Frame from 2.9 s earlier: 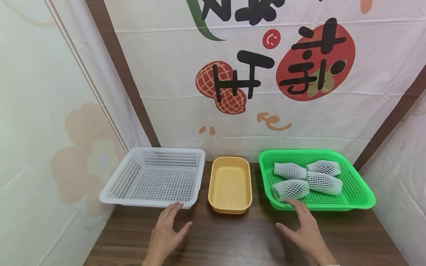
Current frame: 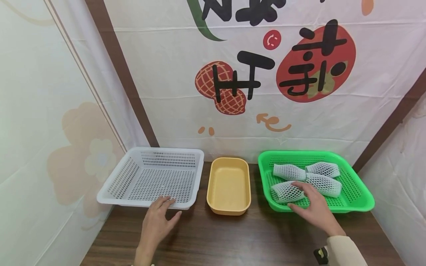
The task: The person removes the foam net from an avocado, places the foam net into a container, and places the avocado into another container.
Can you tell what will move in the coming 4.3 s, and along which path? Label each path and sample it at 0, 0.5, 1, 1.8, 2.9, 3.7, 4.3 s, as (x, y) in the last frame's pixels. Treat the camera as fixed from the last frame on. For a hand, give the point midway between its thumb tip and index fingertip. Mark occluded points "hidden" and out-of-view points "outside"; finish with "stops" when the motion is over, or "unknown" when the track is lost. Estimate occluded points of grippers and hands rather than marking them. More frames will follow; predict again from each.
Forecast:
right hand: (282, 194) (284, 191) (286, 191) (289, 190) (290, 186) stops

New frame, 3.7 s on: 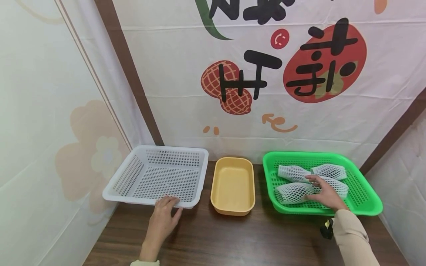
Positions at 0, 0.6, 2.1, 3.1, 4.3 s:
right hand: (296, 187) (295, 187) (291, 188) (288, 190) (287, 190)

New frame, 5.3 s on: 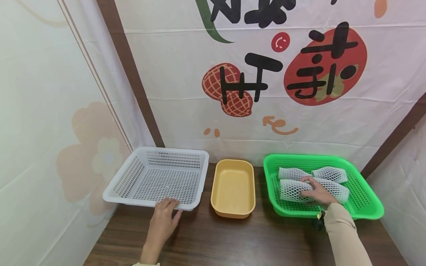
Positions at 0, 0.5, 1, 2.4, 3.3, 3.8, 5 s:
left hand: (172, 206) (172, 206) (173, 205) (175, 204) (181, 203) (183, 204) (187, 206)
right hand: (291, 188) (292, 187) (293, 186) (294, 184) (293, 187) (292, 189) (286, 194)

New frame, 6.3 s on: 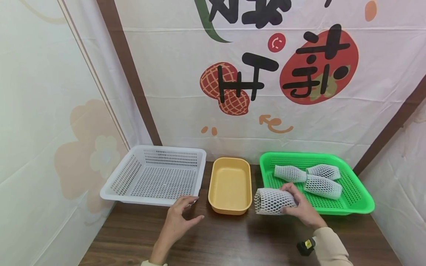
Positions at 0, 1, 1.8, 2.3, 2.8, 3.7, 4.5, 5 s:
white foam net sleeve: (275, 202) (271, 210) (268, 216) (264, 220) (262, 224) (258, 227) (254, 230) (250, 233)
dark green avocado: (276, 202) (273, 210) (270, 216) (266, 221) (264, 224) (259, 227) (255, 230) (251, 233)
left hand: (192, 208) (199, 214) (202, 219) (206, 223) (207, 224) (215, 228) (219, 230) (219, 233)
right hand: (272, 200) (269, 207) (266, 213) (263, 217) (260, 221) (256, 224) (251, 226) (247, 229)

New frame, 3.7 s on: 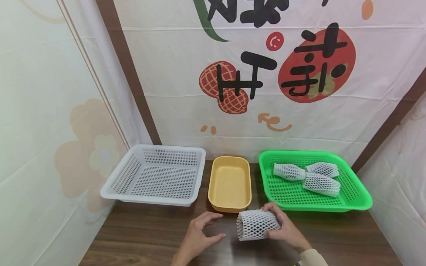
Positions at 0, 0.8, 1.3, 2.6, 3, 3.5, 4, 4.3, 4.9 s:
white foam net sleeve: (258, 225) (253, 227) (249, 230) (244, 232) (244, 232) (243, 232) stops
dark green avocado: (259, 225) (255, 227) (251, 230) (246, 232) (244, 232) (243, 232) (241, 234) stops
left hand: (215, 225) (219, 228) (219, 231) (222, 234) (224, 233) (225, 234) (229, 233) stops
right hand: (255, 221) (251, 223) (247, 226) (241, 229) (241, 228) (241, 229) stops

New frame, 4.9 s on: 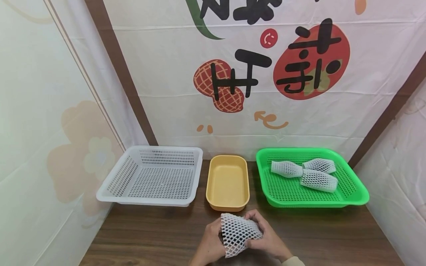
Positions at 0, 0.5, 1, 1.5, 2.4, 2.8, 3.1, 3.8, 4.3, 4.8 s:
white foam net sleeve: (240, 233) (244, 231) (242, 229) (242, 229) (244, 226) (242, 220) (239, 212) (231, 191) (230, 188) (227, 185)
dark green avocado: (238, 233) (229, 231) (227, 229) (224, 229) (218, 224) (211, 218) (200, 209) (181, 189) (176, 185) (178, 178)
left hand: (230, 232) (221, 230) (220, 229) (217, 227) (212, 224) (203, 217) (193, 208) (173, 189) (169, 184) (171, 178)
right hand: (237, 230) (242, 229) (240, 229) (242, 228) (248, 227) (245, 221) (242, 214) (232, 192) (230, 186) (227, 184)

